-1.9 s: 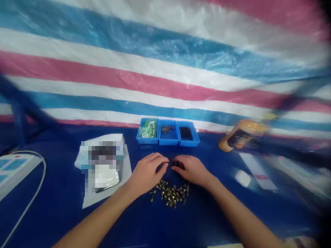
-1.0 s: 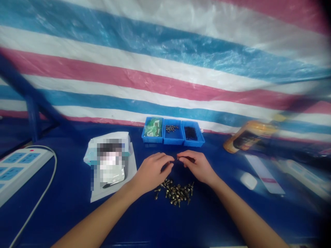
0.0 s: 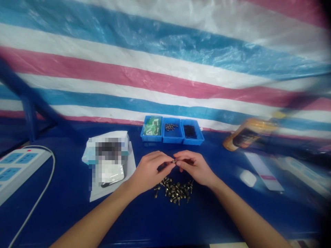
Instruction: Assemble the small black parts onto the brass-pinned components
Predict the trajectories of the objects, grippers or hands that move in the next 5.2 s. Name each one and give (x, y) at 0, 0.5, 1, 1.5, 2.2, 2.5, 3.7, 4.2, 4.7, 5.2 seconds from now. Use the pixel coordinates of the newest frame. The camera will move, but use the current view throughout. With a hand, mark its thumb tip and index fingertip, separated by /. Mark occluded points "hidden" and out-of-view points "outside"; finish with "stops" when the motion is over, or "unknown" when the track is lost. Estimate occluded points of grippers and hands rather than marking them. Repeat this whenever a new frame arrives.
small brass-pinned component: (175, 161) (186, 154) hidden hidden hidden hidden hidden hidden hidden hidden
small brass-pinned component: hidden hidden hidden hidden (168, 174) (167, 174) (174, 161) (185, 156) (194, 149) (194, 147)
left hand: (172, 165)/(174, 165) (170, 162)/(172, 165) (166, 160)/(169, 158) (163, 163)/(165, 166) (164, 165)/(169, 166) (165, 166)/(169, 167) (166, 167)/(172, 169) (166, 166)/(173, 168) stops
right hand: (177, 164)/(174, 158) (187, 147)/(191, 159) (188, 146)/(182, 141) (178, 182)/(178, 175) (171, 176)/(172, 177) (171, 176)/(172, 178) (176, 164)/(172, 161) (185, 149)/(189, 163) (193, 142)/(197, 154) (194, 141)/(198, 153)

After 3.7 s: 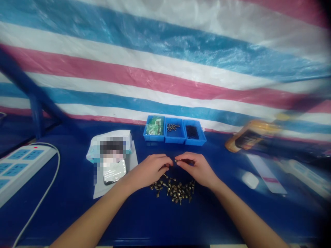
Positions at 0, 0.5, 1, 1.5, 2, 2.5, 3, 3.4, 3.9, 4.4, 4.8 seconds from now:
small brass-pinned component: (176, 161) (187, 156) (197, 150) (196, 147) hidden hidden hidden hidden hidden hidden hidden
small brass-pinned component: hidden hidden hidden hidden hidden hidden (177, 161) (177, 163) (175, 162) (176, 164) (198, 151)
left hand: (168, 167)/(174, 169) (168, 165)/(175, 168) (169, 166)/(175, 167) (168, 165)/(174, 167) (169, 164)/(175, 165) (173, 162)/(177, 164) (173, 163)/(177, 162) (174, 166)/(176, 165) (176, 165)/(174, 166) (176, 166)/(175, 167) (177, 169)/(177, 168)
right hand: (178, 164)/(175, 161) (188, 149)/(191, 163) (196, 142)/(200, 155) (196, 142)/(201, 153) (184, 154)/(181, 153) (174, 168)/(171, 167) (179, 166)/(175, 165) (179, 162)/(181, 165) (178, 164)/(176, 162) (178, 163)/(180, 167) (198, 142)/(200, 157)

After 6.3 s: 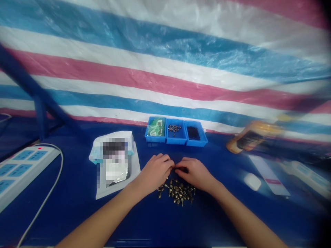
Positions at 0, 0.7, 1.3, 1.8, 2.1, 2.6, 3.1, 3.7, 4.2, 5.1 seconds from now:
small brass-pinned component: hidden hidden hidden (178, 162) (177, 163) (177, 162) (186, 158) (197, 149) hidden hidden
left hand: (172, 167)/(173, 169) (170, 166)/(172, 169) (171, 162)/(177, 163) (173, 166)/(179, 168) (173, 165)/(177, 166) (173, 164)/(177, 166) (174, 167)/(181, 167) (174, 167)/(181, 167) (173, 163)/(181, 160) (175, 167)/(184, 157)
right hand: (178, 171)/(176, 172) (177, 171)/(178, 174) (180, 164)/(183, 167) (179, 165)/(182, 166) (177, 167)/(179, 166) (178, 165)/(178, 164) (186, 154)/(186, 164) (198, 142)/(202, 154) (180, 161)/(179, 162) (179, 165)/(180, 170)

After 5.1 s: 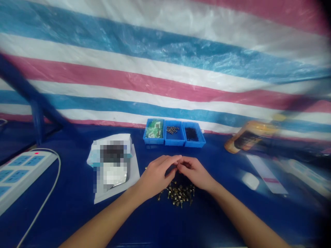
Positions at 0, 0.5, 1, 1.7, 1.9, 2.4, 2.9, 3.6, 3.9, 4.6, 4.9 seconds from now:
left hand: (173, 168)/(182, 158) (171, 164)/(176, 152) (170, 167)/(179, 157) (171, 165)/(179, 161) (171, 165)/(178, 159) (172, 164)/(177, 158) (171, 163)/(176, 158) (172, 164)/(175, 163) (176, 166)/(175, 171) (172, 163)/(173, 158) (172, 163)/(176, 162)
right hand: (178, 166)/(178, 171) (177, 163)/(179, 169) (177, 165)/(180, 172) (178, 163)/(178, 169) (179, 162)/(177, 165) (181, 157)/(181, 162) (194, 145)/(190, 143) (180, 169)/(178, 172) (180, 168)/(180, 169) (188, 154)/(188, 162) (199, 143)/(196, 143)

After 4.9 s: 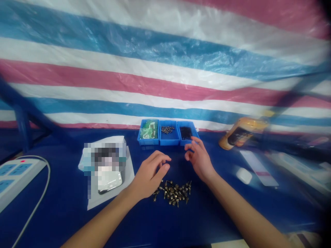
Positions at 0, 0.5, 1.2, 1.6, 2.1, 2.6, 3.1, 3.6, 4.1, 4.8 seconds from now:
left hand: (166, 164)/(171, 162) (163, 157)/(166, 158) (170, 162)/(171, 165) (171, 164)/(172, 164) (169, 162)/(169, 159) (164, 161)/(164, 159) (161, 167)/(162, 170) (167, 165)/(169, 165) (166, 161)/(170, 161) (158, 162)/(161, 161)
right hand: (193, 142)/(191, 142) (173, 173)/(163, 177) (174, 166)/(173, 166) (174, 165)/(172, 158) (175, 160)/(177, 169) (176, 158)/(174, 153) (171, 170)/(168, 166) (171, 163)/(172, 169) (178, 155)/(179, 158) (187, 145)/(187, 147)

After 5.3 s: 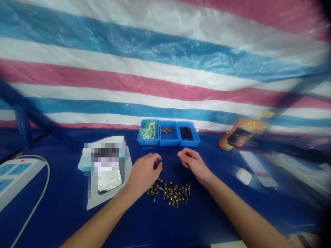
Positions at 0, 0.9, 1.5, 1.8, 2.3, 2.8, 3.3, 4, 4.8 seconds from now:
left hand: (159, 163)/(161, 163) (167, 164)/(168, 165) (160, 172)/(163, 171) (163, 170)/(165, 172) (165, 167)/(167, 168) (168, 167)/(172, 163) (167, 165)/(169, 161) (170, 168)/(167, 168) (169, 165)/(170, 168)
right hand: (179, 152)/(183, 159) (172, 162)/(173, 169) (186, 145)/(187, 147) (195, 140)/(196, 149) (192, 141)/(189, 139) (171, 165)/(170, 168) (172, 166)/(171, 169) (174, 163)/(174, 164) (173, 161)/(175, 169)

